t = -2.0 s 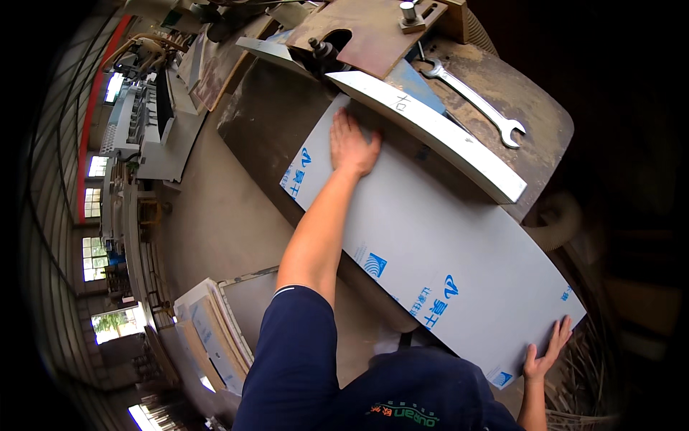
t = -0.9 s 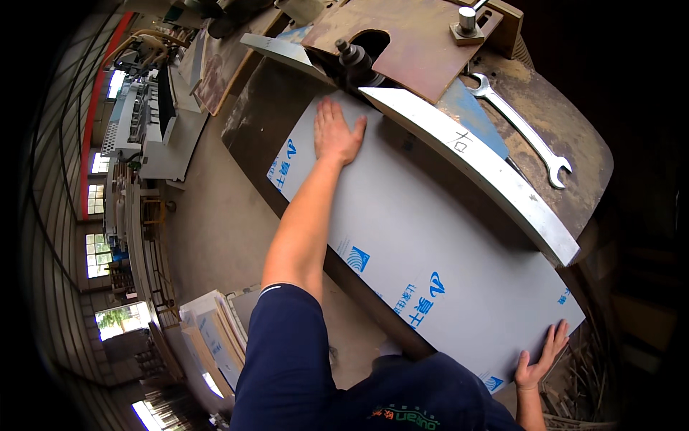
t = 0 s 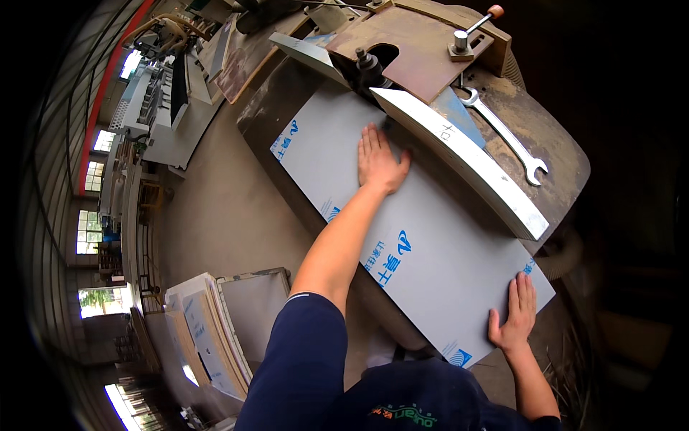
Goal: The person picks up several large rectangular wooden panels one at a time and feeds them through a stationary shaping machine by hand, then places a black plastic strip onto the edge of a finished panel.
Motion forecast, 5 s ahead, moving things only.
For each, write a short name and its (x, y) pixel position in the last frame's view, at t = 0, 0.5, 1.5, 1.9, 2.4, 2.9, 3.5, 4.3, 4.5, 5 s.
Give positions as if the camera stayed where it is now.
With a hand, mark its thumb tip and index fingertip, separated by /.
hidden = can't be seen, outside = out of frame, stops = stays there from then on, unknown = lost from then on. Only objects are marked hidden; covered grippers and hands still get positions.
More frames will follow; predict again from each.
grey wooden panel with blue logos: (396, 205) (376, 182) (354, 161) (345, 156) (323, 134) (305, 120) (295, 112) (300, 106) (299, 108) (304, 113)
left hand: (405, 150)/(375, 128) (381, 131)/(354, 111) (369, 118)/(343, 103) unknown
right hand: (496, 311)/(516, 277) (476, 287)/(496, 252) (432, 230)/(448, 194) (427, 224)/(440, 186) (395, 190)/(407, 154) (368, 162)/(379, 128) (349, 141)/(360, 112) (339, 130)/(351, 104) stops

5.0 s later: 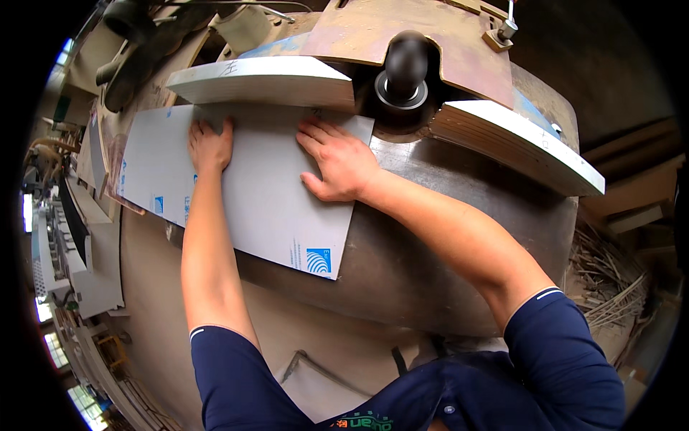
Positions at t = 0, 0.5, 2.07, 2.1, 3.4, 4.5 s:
grey wooden panel with blue logos: (231, 178) (217, 172) outside outside outside outside
left hand: (229, 118)/(199, 119) (225, 147)/(199, 138) outside outside outside outside
right hand: (309, 172)/(305, 133) (309, 172)/(303, 137) (137, 219)/(126, 203) (130, 256)/(113, 233) outside outside

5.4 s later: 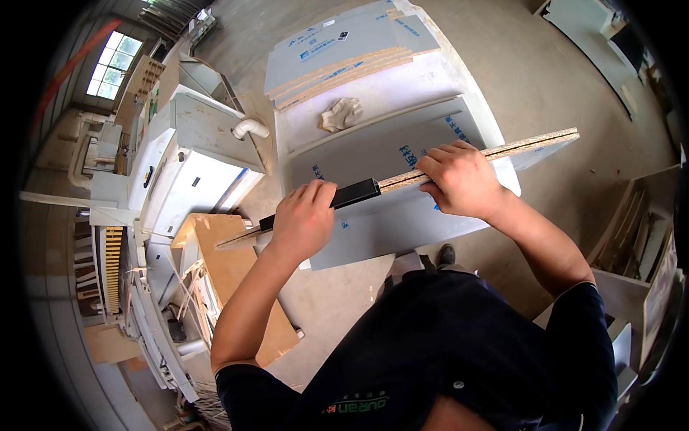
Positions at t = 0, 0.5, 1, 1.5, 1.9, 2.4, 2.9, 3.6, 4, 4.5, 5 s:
grey wooden panel with blue logos: (401, 194) (407, 191) (422, 189) (418, 189) (449, 177) (506, 158) (550, 150) (540, 153) (537, 154) (539, 156) (545, 155)
black plastic strip: (321, 205) (317, 204) (314, 201) (310, 201) (389, 175) (499, 144) (514, 155) (519, 156) stops
left hand: (330, 209)/(331, 191) (351, 205)/(341, 181) (348, 204)/(338, 181) (347, 204)/(330, 183) (436, 177)/(423, 151) (540, 148)/(535, 118) (535, 159)/(533, 130) (530, 160)/(531, 130) (527, 161)/(531, 128) (524, 161)/(530, 133) (531, 161)/(534, 137)
right hand: (429, 186)/(434, 175) (476, 172)/(478, 149) (538, 148)/(552, 122) (535, 146)/(544, 129) (537, 150)/(548, 132) (530, 157)/(539, 137) (531, 167)/(535, 150) (533, 165)/(535, 151) (530, 168)/(535, 151) (531, 170)/(534, 153) (531, 174)/(535, 154)

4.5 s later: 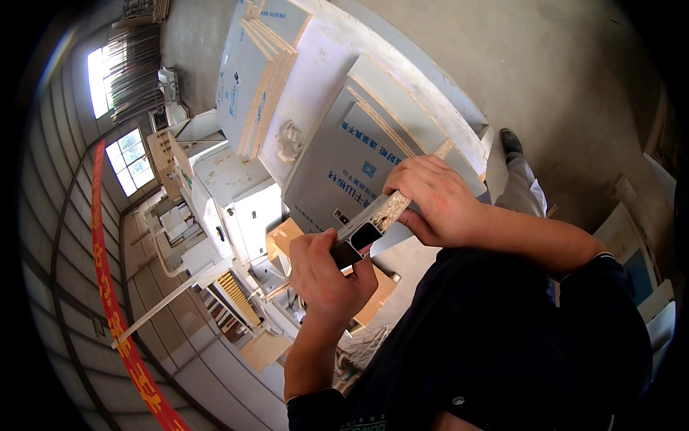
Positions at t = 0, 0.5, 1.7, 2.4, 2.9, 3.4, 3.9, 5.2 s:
grey wooden panel with blue logos: (388, 212) (392, 212) (313, 251) (346, 211) stops
black plastic strip: (347, 250) (347, 249) (304, 286) (310, 249) (290, 177) (330, 84) outside outside
grey wooden panel with black label: (239, 84) (239, 84) (239, 84) (239, 84) (239, 84) (239, 84) (251, 78) (217, 210)
left hand: (357, 241)/(330, 229) (364, 239)/(340, 227) (291, 289)/(291, 281) (296, 244)/(301, 242) (278, 179)/(287, 163) (274, 160)/(273, 162) (248, 139)/(248, 139) (207, 225)/(206, 206)
right hand: (401, 214)/(396, 192) (412, 210)/(399, 189) (485, 84)/(465, 68) (453, 53)/(476, 46) (309, 191)/(296, 164) (336, 83)/(322, 67) (291, 56)/(290, 34) (392, 389)/(415, 335)

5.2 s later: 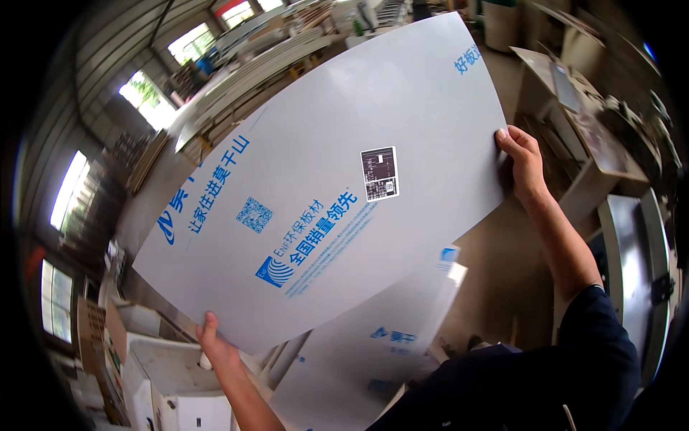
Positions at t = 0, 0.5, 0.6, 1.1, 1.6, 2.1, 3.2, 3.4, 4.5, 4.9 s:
grey wooden panel with black label: (334, 194) (589, 378) (596, 400) (605, 406) hidden hidden hidden (637, 380) (602, 345) (570, 346)
left hand: (210, 312)/(209, 299) (351, 328)/(329, 308) (412, 340)/(402, 329) (419, 329)/(409, 280) (495, 391)/(477, 352) (637, 267)/(602, 248) unknown
right hand: (499, 128)/(490, 137) (661, 280)/(655, 284) (666, 307)/(663, 312) unknown

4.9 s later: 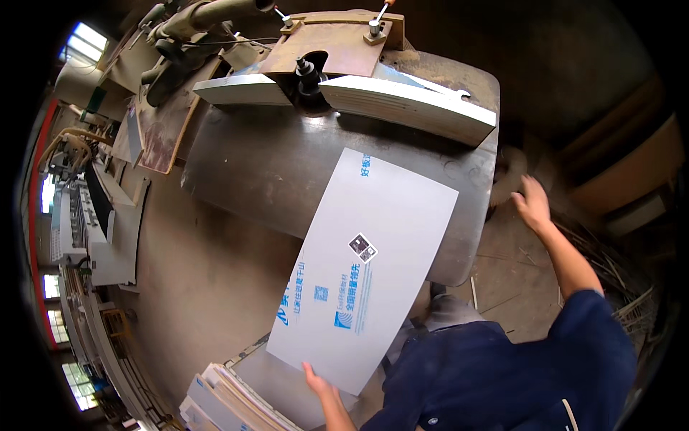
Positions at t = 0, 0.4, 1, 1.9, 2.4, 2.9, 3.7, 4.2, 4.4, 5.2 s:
grey wooden panel with black label: (353, 264) (363, 237) (367, 232) (338, 211) (322, 203) (307, 197) (278, 193) (268, 186) (262, 183) (277, 185)
left hand: (302, 361)/(311, 349) (321, 334)/(330, 322) (356, 271)/(326, 263) (357, 152)/(326, 135) (341, 149)/(311, 132) (324, 145)/(295, 129) (293, 138)/(267, 124) (277, 134)/(254, 121) (272, 132)/(250, 120) (231, 205)/(234, 224)
right hand: (509, 195)/(516, 173) (430, 191)/(427, 163) (413, 183)/(414, 147) (383, 179)/(384, 142) (363, 173)/(364, 138) (346, 169)/(347, 134) (309, 158)/(312, 126) (291, 152)/(296, 121) (285, 151)/(290, 121) (318, 243)/(321, 235)

